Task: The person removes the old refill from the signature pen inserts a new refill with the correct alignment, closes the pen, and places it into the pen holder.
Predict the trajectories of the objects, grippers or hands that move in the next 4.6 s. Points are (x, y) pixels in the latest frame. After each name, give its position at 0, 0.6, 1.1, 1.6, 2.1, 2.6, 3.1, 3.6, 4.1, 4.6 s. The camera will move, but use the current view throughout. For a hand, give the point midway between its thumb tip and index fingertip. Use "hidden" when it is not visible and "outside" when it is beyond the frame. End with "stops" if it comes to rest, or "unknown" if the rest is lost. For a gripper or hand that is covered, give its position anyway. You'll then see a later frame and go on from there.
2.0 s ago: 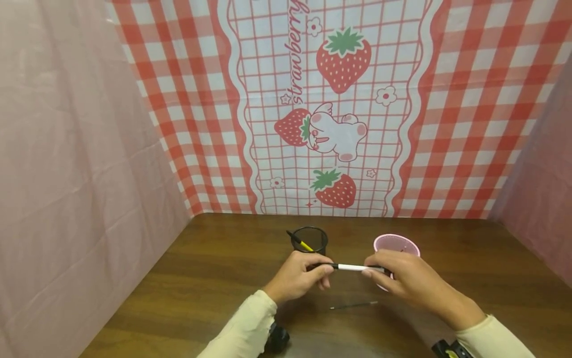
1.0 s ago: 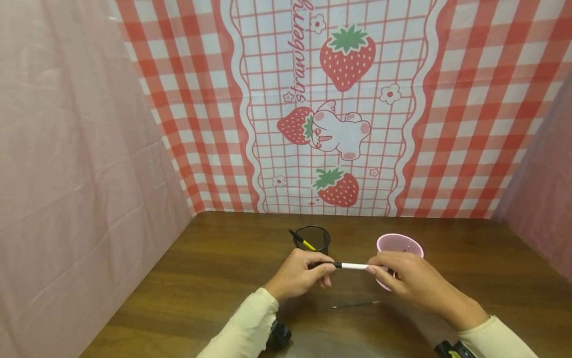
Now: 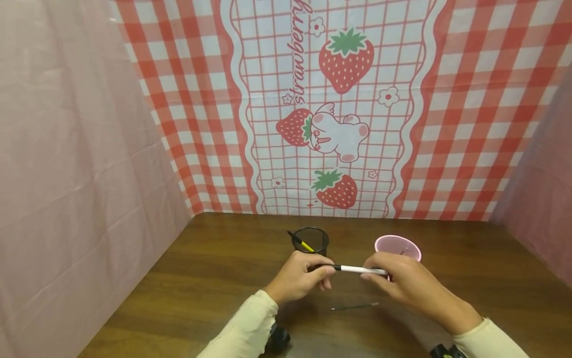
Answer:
right hand: (368, 276) (368, 276) (368, 275) (366, 277) (369, 280) (367, 282) (364, 284) (361, 285) stops

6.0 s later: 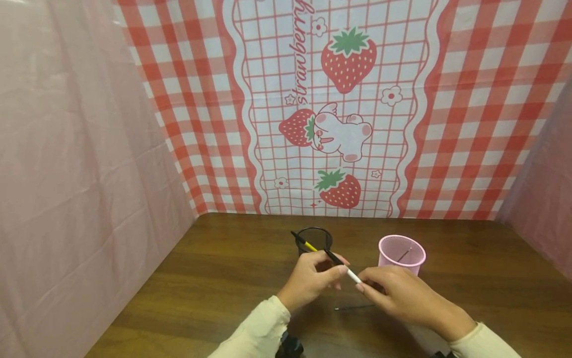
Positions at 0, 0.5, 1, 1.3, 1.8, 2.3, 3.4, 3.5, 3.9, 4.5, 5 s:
white pen with black ends: (350, 273) (346, 269) (345, 267) (344, 264) (339, 261) (337, 261) (331, 256) (330, 254) (319, 246) (307, 239) (301, 234)
left hand: (352, 267) (346, 259) (343, 256) (342, 255) (337, 251) (333, 249) (326, 244) (324, 242) (313, 235) (302, 229) (298, 227)

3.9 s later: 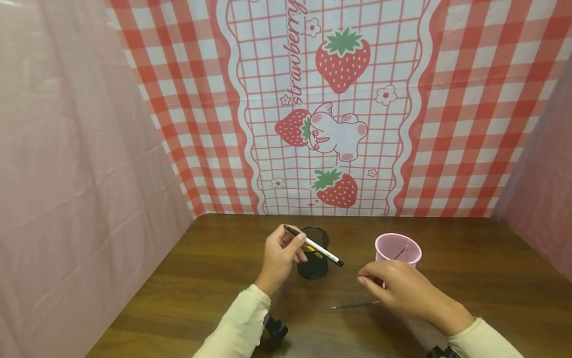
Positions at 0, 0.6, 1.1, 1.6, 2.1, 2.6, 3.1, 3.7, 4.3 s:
white pen with black ends: (315, 246) (303, 238) (297, 234) (296, 231) (298, 235) (303, 239) (307, 241) (306, 243) (302, 252)
left hand: (309, 234) (298, 229) (293, 227) (292, 223) (297, 227) (302, 225) (307, 231) stops

